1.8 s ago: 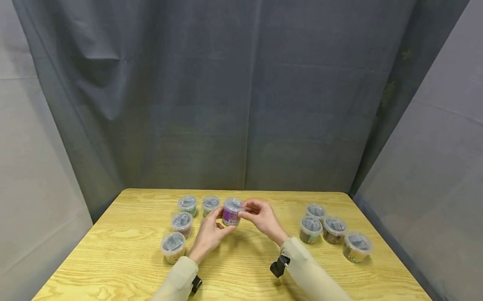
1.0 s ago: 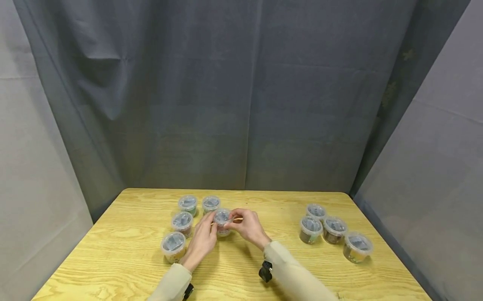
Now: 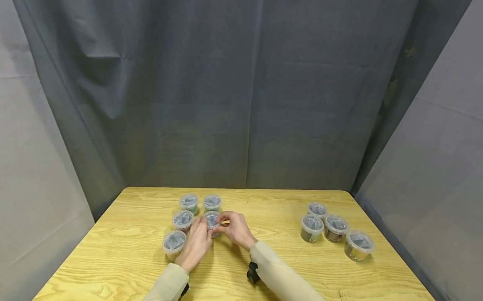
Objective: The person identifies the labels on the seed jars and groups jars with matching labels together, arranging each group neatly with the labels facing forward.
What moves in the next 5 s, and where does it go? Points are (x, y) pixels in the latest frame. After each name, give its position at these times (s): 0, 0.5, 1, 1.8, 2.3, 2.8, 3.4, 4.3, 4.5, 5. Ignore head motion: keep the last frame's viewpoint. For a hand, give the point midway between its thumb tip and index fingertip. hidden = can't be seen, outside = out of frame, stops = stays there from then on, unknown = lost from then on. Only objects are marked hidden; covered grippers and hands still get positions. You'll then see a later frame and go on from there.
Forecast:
seed jar with green label: (312, 227) (312, 227) (312, 227) (312, 227) (312, 227) (312, 227) (311, 229) (301, 229) (296, 227) (285, 220)
left hand: (216, 222) (216, 222) (221, 217) (250, 213) (277, 216) (298, 222) (311, 229) (301, 225) (297, 223) (288, 214)
right hand: (222, 225) (222, 224) (235, 219) (273, 218) (297, 212) (316, 214) (317, 225) (303, 228) (301, 226) (295, 220)

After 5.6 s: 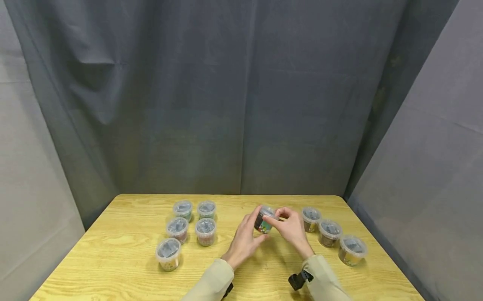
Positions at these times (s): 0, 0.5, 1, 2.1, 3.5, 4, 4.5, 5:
seed jar with green label: (265, 220) (256, 218) (254, 216) (249, 213) (244, 215) (243, 215) (236, 213) (231, 212)
left hand: (271, 217) (262, 213) (261, 213) (255, 210) (249, 212) (247, 216) (243, 217) (240, 215)
right hand: (276, 216) (270, 214) (269, 214) (265, 213) (259, 214) (255, 214) (247, 212) (242, 211)

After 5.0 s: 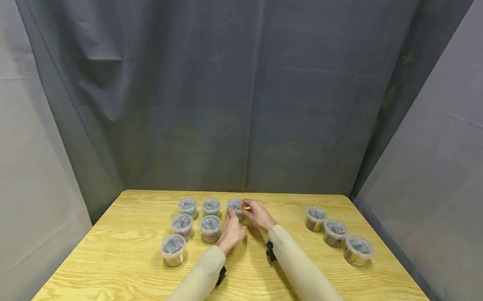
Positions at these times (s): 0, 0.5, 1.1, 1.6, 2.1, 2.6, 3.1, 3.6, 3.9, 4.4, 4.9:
seed jar with orange label: (315, 219) (315, 219) (315, 219) (315, 219) (315, 219) (315, 219) (315, 219) (311, 218) (308, 219) (302, 217) (285, 216)
left hand: (244, 213) (245, 213) (243, 211) (259, 211) (282, 214) (300, 219) (310, 222) (312, 225) (310, 224) (304, 221) (289, 217)
right hand: (247, 209) (248, 209) (254, 206) (272, 211) (297, 210) (319, 208) (322, 214) (317, 220) (313, 221) (306, 218) (292, 216)

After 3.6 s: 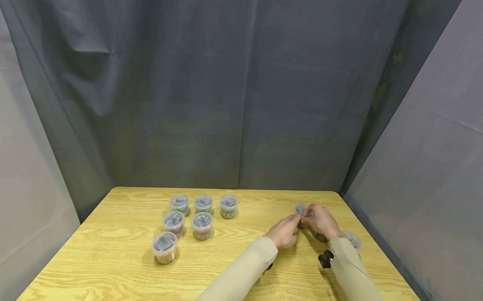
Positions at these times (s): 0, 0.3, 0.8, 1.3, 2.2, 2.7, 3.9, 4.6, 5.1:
seed jar with orange label: (302, 215) (299, 215) (293, 213) (277, 213) (255, 213) (248, 211) (239, 210) (239, 210) (236, 213)
left hand: (303, 221) (301, 221) (296, 217) (280, 213) (260, 211) (254, 208) (248, 209) (247, 208) (241, 208)
right hand: (308, 216) (304, 217) (297, 215) (284, 212) (265, 213) (261, 211) (253, 207) (254, 208) (252, 210)

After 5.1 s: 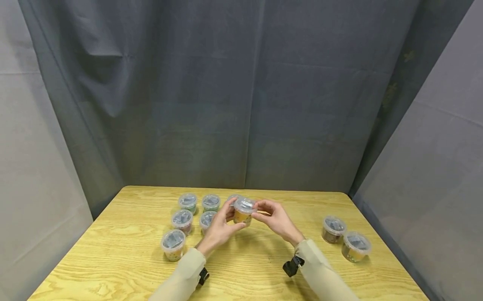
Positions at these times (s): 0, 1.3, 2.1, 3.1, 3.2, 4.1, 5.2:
seed jar with orange label: (243, 212) (221, 227) (209, 241) (205, 245) stops
left hand: (248, 208) (225, 220) (214, 235) (209, 240) (209, 239) (237, 224) (274, 226)
right hand: (259, 210) (235, 227) (223, 241) (218, 246) (217, 243) (251, 226) (287, 224)

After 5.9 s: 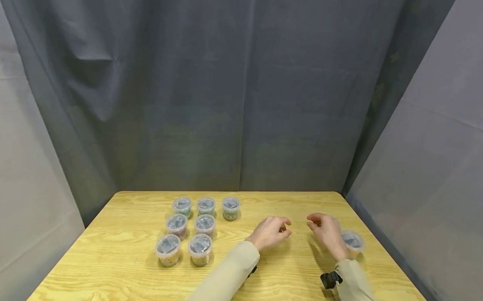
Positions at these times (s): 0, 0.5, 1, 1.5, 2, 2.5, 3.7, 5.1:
seed jar with purple label: (328, 228) (328, 228) (328, 229) (324, 229) (310, 221) (288, 216) (262, 213) (250, 216)
left hand: (297, 226) (313, 226) (328, 232) (326, 233) (309, 222) (289, 214) (266, 210) (256, 211)
right hand: (313, 218) (333, 215) (331, 224) (328, 226) (316, 218) (298, 214) (276, 208) (265, 212)

